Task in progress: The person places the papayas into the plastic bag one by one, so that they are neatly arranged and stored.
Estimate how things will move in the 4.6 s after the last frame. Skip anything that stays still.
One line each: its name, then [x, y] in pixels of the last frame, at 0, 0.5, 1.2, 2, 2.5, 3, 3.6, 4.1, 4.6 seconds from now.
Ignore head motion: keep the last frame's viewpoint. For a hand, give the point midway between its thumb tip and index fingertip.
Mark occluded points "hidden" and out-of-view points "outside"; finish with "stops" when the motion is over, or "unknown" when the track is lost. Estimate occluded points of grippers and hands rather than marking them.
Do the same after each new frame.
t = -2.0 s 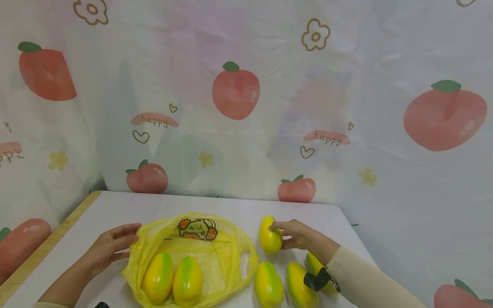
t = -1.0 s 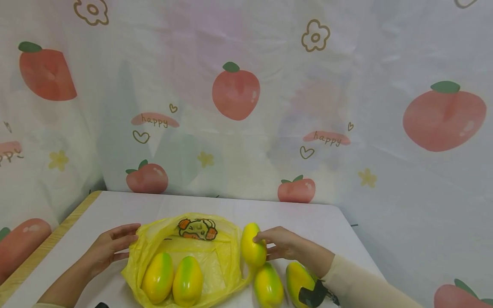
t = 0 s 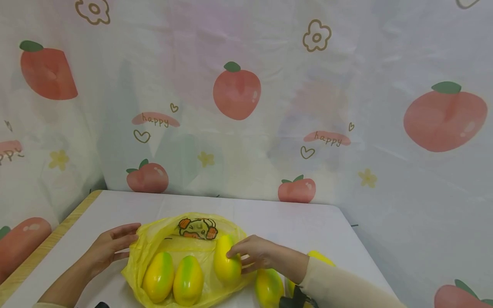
yellow-green papaya: [227, 260] [218, 267] [217, 274] stops
right hand: [238, 254] [230, 263] [230, 269] [253, 238] [324, 224] [336, 249] [332, 263] [333, 263] [332, 259]

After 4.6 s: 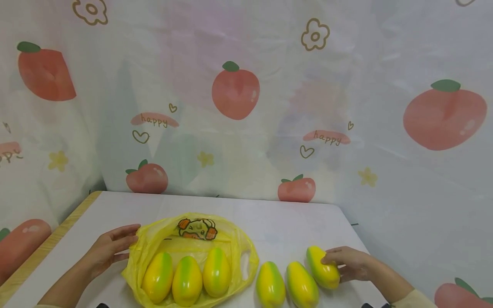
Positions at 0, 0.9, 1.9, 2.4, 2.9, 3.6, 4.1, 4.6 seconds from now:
yellow-green papaya: [323, 267] [298, 235] [263, 227] [246, 228] [229, 230] [208, 235] [196, 239] [186, 238]
right hand: [332, 259] [307, 230] [273, 222] [257, 222] [240, 224] [221, 227] [211, 231] [201, 231]

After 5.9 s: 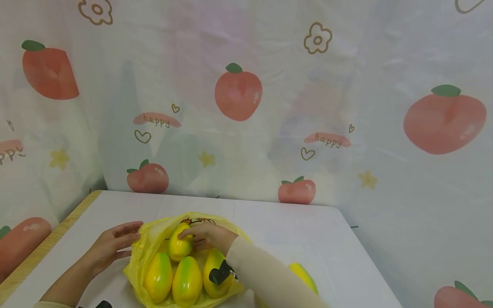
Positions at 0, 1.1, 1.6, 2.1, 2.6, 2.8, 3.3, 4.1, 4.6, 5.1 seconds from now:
yellow-green papaya: [304, 279] [304, 279] [304, 279] [304, 279] [304, 289] [304, 289] [304, 288] [304, 276] [295, 252] [278, 240]
right hand: [195, 235] [284, 221] [317, 245] [315, 263] [311, 276] [312, 277] [311, 277] [313, 261] [306, 241] [289, 229]

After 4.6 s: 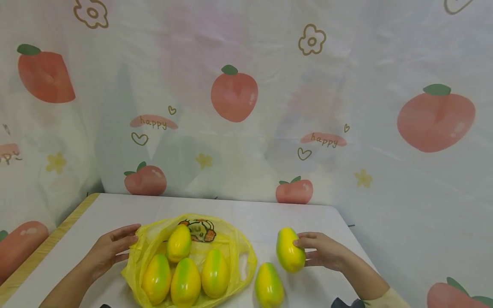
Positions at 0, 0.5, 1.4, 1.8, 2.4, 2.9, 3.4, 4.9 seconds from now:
yellow-green papaya: [290, 250] [273, 238] [248, 227] [236, 230] [220, 236] [210, 236] [202, 236] [200, 243]
right hand: [303, 240] [286, 228] [260, 220] [248, 223] [232, 228] [222, 229] [216, 227] [217, 232]

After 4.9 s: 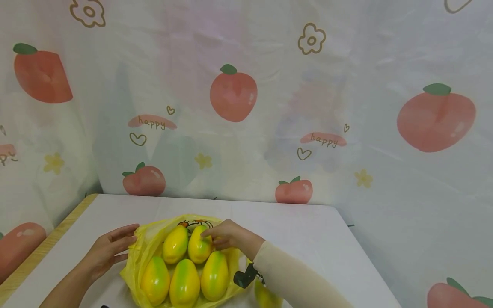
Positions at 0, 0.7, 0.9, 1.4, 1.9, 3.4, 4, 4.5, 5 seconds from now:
yellow-green papaya: [267, 293] [267, 293] [267, 293] [267, 293] [268, 288] [260, 273] [249, 257] [239, 246] [234, 241]
right hand: [216, 232] [271, 231] [283, 244] [284, 271] [279, 278] [272, 259] [261, 243] [251, 234] [245, 230]

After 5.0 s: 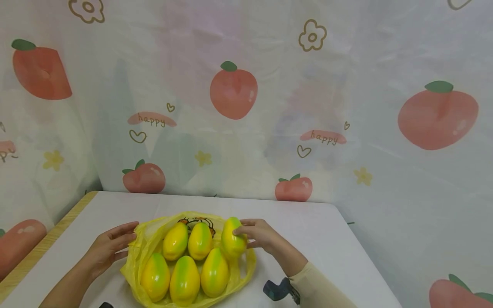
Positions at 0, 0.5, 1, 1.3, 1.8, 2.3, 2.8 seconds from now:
yellow-green papaya: [234, 238] [228, 236] [224, 234] [221, 232] [222, 235] [222, 240] [221, 241]
right hand: [245, 227] [238, 225] [233, 224] [230, 222] [230, 227] [229, 230] [228, 231]

